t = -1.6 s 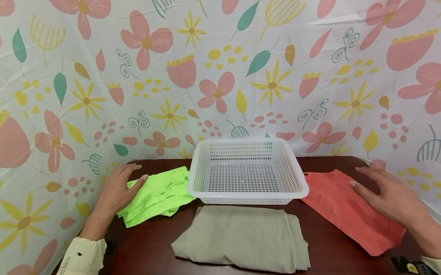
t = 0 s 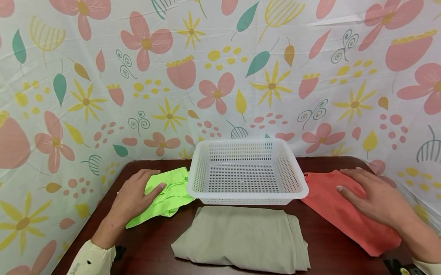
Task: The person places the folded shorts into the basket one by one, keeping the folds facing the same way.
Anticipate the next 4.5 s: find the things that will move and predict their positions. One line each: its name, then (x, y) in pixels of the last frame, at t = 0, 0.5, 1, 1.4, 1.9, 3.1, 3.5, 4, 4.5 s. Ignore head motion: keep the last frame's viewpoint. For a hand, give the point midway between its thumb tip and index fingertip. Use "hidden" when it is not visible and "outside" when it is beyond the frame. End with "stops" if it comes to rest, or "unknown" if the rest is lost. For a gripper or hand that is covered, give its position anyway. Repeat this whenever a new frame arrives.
left hand: (169, 179) (175, 182) (180, 186) (183, 189) (187, 194) (200, 207) (203, 209) (205, 211) (207, 214)
right hand: (345, 181) (340, 184) (333, 189) (328, 193) (323, 195) (315, 202) (311, 205) (306, 208) (300, 211)

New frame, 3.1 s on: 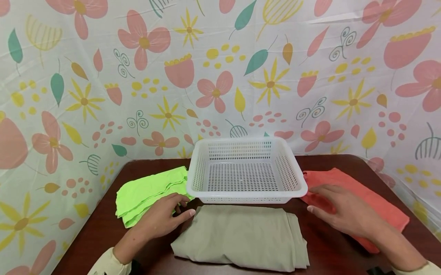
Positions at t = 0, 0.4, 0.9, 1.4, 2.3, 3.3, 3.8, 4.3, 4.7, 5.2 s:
left hand: (200, 206) (202, 208) (204, 210) (206, 213) (210, 214) (216, 221) (215, 226) (218, 227) stops
right hand: (314, 200) (310, 203) (305, 206) (300, 209) (293, 213) (287, 222) (285, 221) (285, 224) (284, 226) (283, 228)

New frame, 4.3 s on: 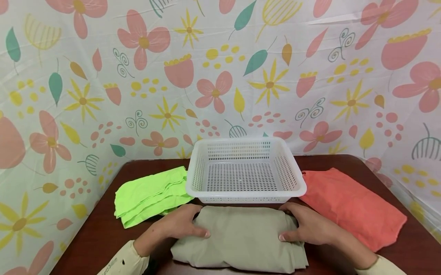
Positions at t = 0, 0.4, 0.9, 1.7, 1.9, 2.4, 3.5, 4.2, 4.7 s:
folded khaki shorts: (242, 238) (242, 239) (242, 240) (242, 240) (242, 240) (241, 243) (242, 242) (243, 245) (244, 247)
left hand: (217, 228) (220, 227) (220, 227) (219, 230) (219, 229) (216, 234) (216, 234) (216, 238) (216, 240)
right hand: (284, 224) (283, 226) (283, 228) (282, 230) (281, 233) (281, 238) (280, 232) (282, 233) (284, 233)

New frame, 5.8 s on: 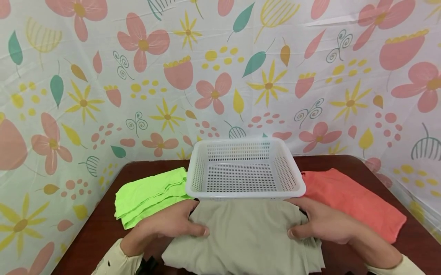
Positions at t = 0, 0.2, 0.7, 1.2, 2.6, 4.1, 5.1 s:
folded khaki shorts: (246, 237) (246, 233) (247, 223) (247, 214) (247, 185) (243, 163) (244, 165)
left hand: (220, 218) (221, 209) (221, 203) (219, 201) (219, 177) (216, 155) (220, 157)
right hand: (285, 213) (286, 210) (287, 206) (289, 202) (294, 175) (284, 152) (280, 154)

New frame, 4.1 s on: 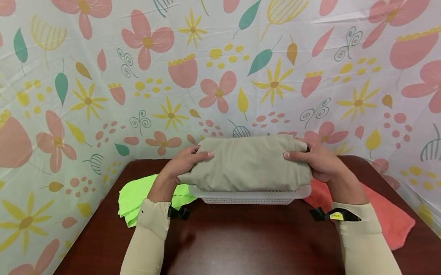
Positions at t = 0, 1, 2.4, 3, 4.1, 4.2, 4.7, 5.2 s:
folded khaki shorts: (247, 163) (248, 165) (248, 171) (248, 173) (246, 177) stops
left hand: (220, 154) (224, 157) (228, 163) (229, 167) (227, 170) stops
right hand: (290, 153) (285, 154) (282, 161) (279, 163) (277, 168) (277, 168) (280, 171) (280, 174)

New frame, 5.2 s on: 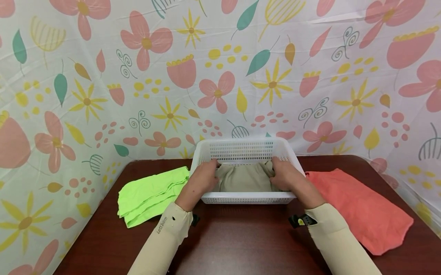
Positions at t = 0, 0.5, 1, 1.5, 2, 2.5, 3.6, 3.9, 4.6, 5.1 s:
left hand: (225, 172) (225, 172) (225, 172) (224, 173) (226, 174) (225, 174) (223, 173) (223, 172) (227, 173) (236, 175)
right hand: (279, 174) (279, 177) (278, 177) (277, 173) (277, 169) (278, 169) (279, 167) (280, 166) (285, 164) (293, 162)

